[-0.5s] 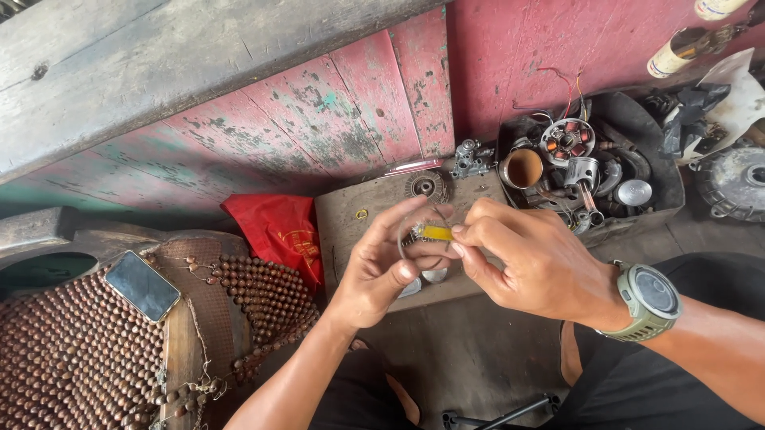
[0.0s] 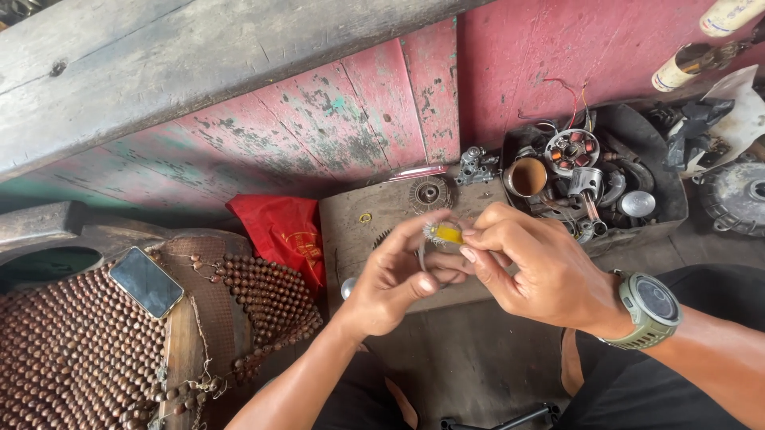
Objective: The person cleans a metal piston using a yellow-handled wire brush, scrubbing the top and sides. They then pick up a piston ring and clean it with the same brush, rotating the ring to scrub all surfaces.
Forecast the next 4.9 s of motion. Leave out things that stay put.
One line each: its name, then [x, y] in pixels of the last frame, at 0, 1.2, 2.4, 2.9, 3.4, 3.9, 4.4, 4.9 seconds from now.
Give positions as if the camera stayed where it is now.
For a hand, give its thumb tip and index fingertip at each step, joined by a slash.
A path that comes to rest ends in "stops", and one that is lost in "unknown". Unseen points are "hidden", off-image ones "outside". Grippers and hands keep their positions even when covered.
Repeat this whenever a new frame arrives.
yellow-handled wire brush: [460, 238] [463, 244] [460, 247] [461, 258] [470, 248] [465, 254] [468, 251] [465, 258]
thin metal piston ring: [440, 245] [432, 243] [429, 245] [442, 256] [450, 252] [444, 250] [446, 260] [433, 250]
left hand: [439, 282]/[446, 215] [425, 277]/[432, 206] [417, 283]/[427, 207] [435, 293]/[448, 220] [442, 290]/[455, 216] [439, 287]/[447, 215] [440, 298]/[452, 222] [423, 288]/[430, 209]
right hand: [471, 252]/[477, 246] [470, 253]/[479, 250] [463, 259]/[474, 255] [466, 267]/[480, 267] [473, 261]/[485, 254] [473, 263]/[483, 263] [472, 264]/[484, 258] [469, 268]/[481, 264]

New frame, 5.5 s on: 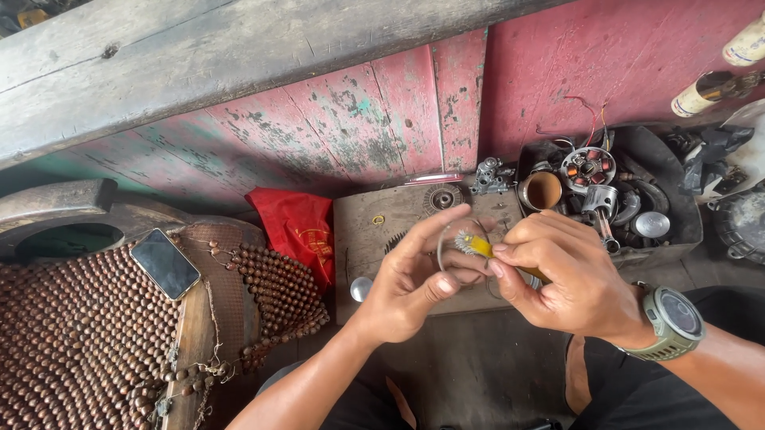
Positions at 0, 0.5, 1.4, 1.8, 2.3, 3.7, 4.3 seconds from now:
left hand: [454, 282]/[465, 210] [463, 294]/[478, 221] [467, 298]/[479, 225] [464, 292]/[475, 220] [457, 282]/[465, 209] [468, 300]/[481, 226] [467, 297]/[478, 222]

